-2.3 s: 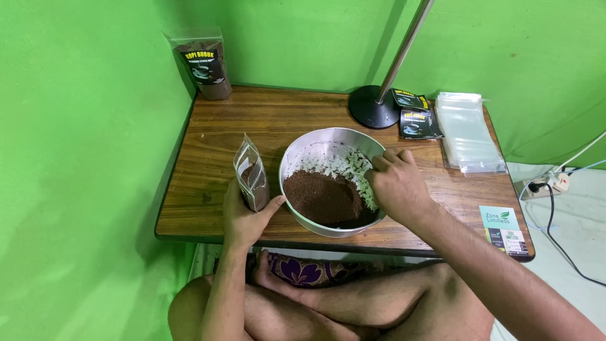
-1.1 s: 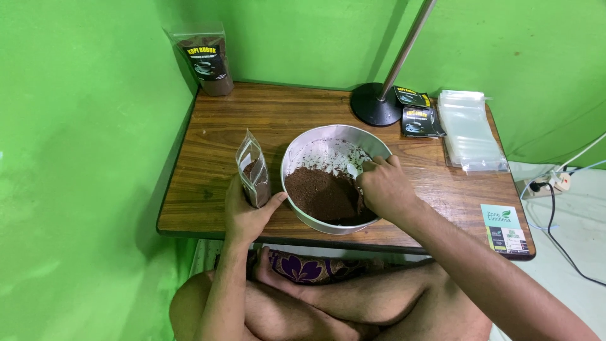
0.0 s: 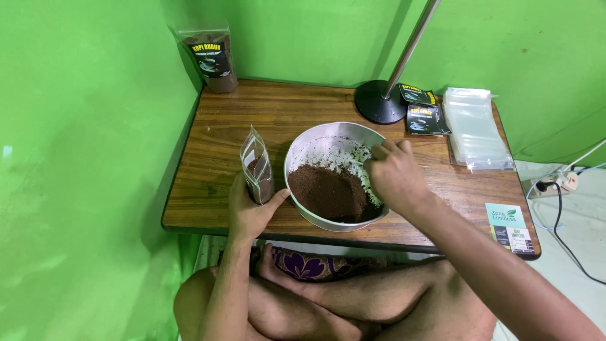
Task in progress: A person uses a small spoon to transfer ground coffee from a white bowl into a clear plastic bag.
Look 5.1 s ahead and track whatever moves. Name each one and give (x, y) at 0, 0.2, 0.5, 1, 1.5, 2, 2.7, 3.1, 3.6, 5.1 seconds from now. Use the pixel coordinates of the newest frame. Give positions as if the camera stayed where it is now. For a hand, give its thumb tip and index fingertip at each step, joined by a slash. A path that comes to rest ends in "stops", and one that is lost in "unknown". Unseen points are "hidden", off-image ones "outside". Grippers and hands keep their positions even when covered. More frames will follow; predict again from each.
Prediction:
open clear plastic bag of ground coffee: (258, 169) (257, 169) (257, 169) (256, 168) (257, 169) (259, 168) (258, 170) (258, 168) (294, 187) (261, 178)
small white plastic spoon: (365, 163) (355, 166) (355, 167) (363, 174) (366, 158) (372, 170) (345, 175) (353, 170) (360, 160) (341, 189)
left hand: (290, 191)/(264, 172) (288, 192)/(264, 174) (289, 192)/(264, 174) (289, 192)/(266, 175) (292, 192)/(265, 173) (295, 194)/(267, 172) (290, 198)/(261, 165) (293, 187)/(261, 144) (311, 204)/(287, 165) (297, 192)/(258, 155)
right hand: (375, 168)/(374, 173) (364, 182)/(366, 183) (370, 179)/(370, 180) (370, 175)/(370, 180) (374, 153)/(371, 158) (380, 168)/(374, 170) (359, 171)/(354, 165) (371, 166)/(368, 160) (387, 149)/(385, 144) (352, 184)/(346, 178)

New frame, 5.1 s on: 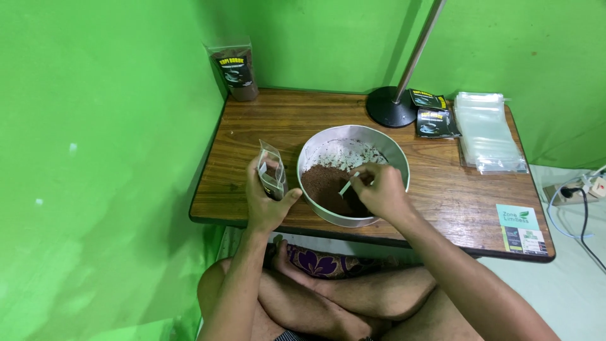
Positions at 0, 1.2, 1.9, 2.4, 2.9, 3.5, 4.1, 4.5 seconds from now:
open clear plastic bag of ground coffee: (272, 174) (307, 184) (262, 173) (267, 175) stops
small white plastic spoon: (347, 186) (358, 160) (353, 193) (329, 164) (327, 163) (312, 170) (337, 170) (353, 185)
left hand: (304, 187)/(270, 154) (320, 201)/(304, 159) (295, 182)/(258, 146) (298, 193)/(269, 163) (300, 194)/(269, 163) stops
right hand: (358, 181)/(352, 175) (379, 153)/(375, 147) (366, 191)/(362, 187) (352, 155)/(347, 158) (341, 149)/(343, 148) (324, 152)/(324, 155) (348, 164)/(348, 167) (362, 187)/(366, 187)

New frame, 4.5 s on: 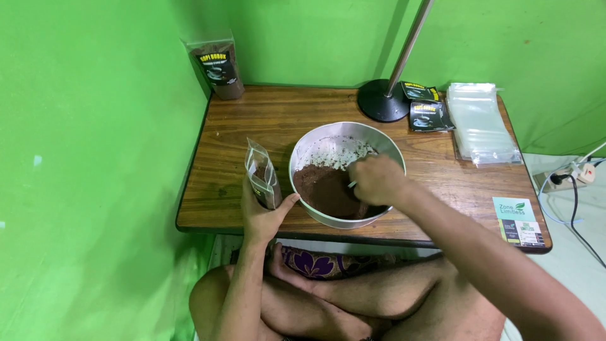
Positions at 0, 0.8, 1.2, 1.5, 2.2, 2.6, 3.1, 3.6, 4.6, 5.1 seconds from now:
small white plastic spoon: (352, 184) (366, 194) (362, 191) (349, 183) (355, 181) (371, 173) (353, 174) (350, 173) (367, 168) (374, 178)
right hand: (362, 186)/(366, 186) (382, 184)/(391, 197) (384, 189)/(388, 192) (365, 185)/(365, 185) (372, 186)/(376, 182) (383, 165)/(387, 152) (368, 181)/(373, 172) (366, 179)/(371, 172) (380, 170)/(379, 154) (388, 179)/(394, 168)

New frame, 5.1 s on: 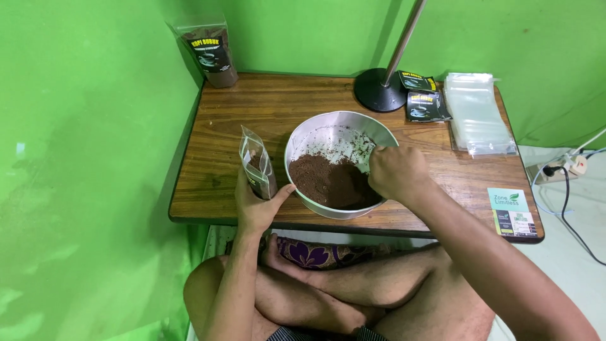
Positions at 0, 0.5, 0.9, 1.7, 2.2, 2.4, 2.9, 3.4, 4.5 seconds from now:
small white plastic spoon: (366, 168) (354, 173) (353, 175) (356, 180) (362, 187) (347, 195) (361, 164) (372, 171) (360, 169)
right hand: (381, 169)/(387, 158) (367, 178)/(376, 166) (367, 176)/(378, 172) (376, 175)/(382, 176) (381, 182)/(387, 181) (360, 192)/(364, 194) (373, 173)/(383, 165) (385, 159)/(391, 157) (374, 172)/(384, 168)

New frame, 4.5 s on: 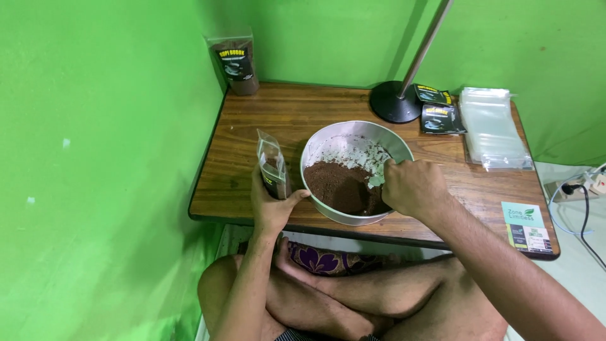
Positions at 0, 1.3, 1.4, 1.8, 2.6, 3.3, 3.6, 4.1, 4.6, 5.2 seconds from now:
left hand: (313, 192)/(271, 160) (360, 152)/(350, 129) (348, 144)/(344, 132) (340, 155)/(339, 123) (372, 158)/(376, 141) (263, 265)/(245, 266) (239, 258)/(228, 265) (295, 264)/(286, 268) (293, 320)/(306, 305) (305, 201)/(242, 162)
right hand: (391, 182)/(401, 178) (358, 217)/(374, 154) (334, 249)/(334, 183) (340, 214)/(363, 159) (353, 213)/(339, 179) (398, 190)/(394, 176) (387, 188)/(390, 174) (382, 194)/(387, 189) (386, 190)/(384, 183) (388, 167)/(387, 167)

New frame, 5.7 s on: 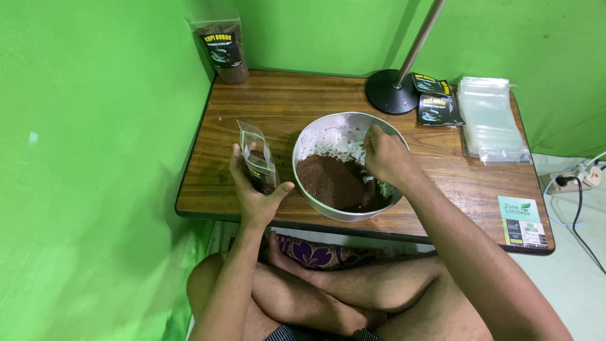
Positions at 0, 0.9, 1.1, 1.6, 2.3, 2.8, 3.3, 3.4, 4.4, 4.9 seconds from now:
open clear plastic bag of ground coffee: (259, 160) (263, 156) (278, 152) (314, 163) (305, 163) (261, 154) (267, 158) (265, 162) (247, 164) (263, 156)
small white plastic spoon: (368, 177) (368, 160) (357, 153) (379, 148) (367, 151) (364, 170) (369, 164) (369, 166) (373, 174) (372, 173)
left hand: (297, 182)/(237, 144) (302, 178)/(249, 121) (310, 166)/(276, 123) (327, 179)/(311, 134) (325, 179)/(306, 130) (293, 166)/(280, 152) (289, 180)/(271, 155) (298, 183)/(271, 157) (273, 175)/(254, 164) (288, 167)/(275, 164)
right hand: (368, 145)/(367, 147) (371, 153)/(365, 158) (384, 153)/(374, 160) (411, 149)/(399, 157) (364, 153)/(366, 151) (384, 175)/(381, 169) (376, 171)/(374, 167) (377, 173)/(376, 168) (382, 178)/(381, 176) (385, 176)/(380, 172)

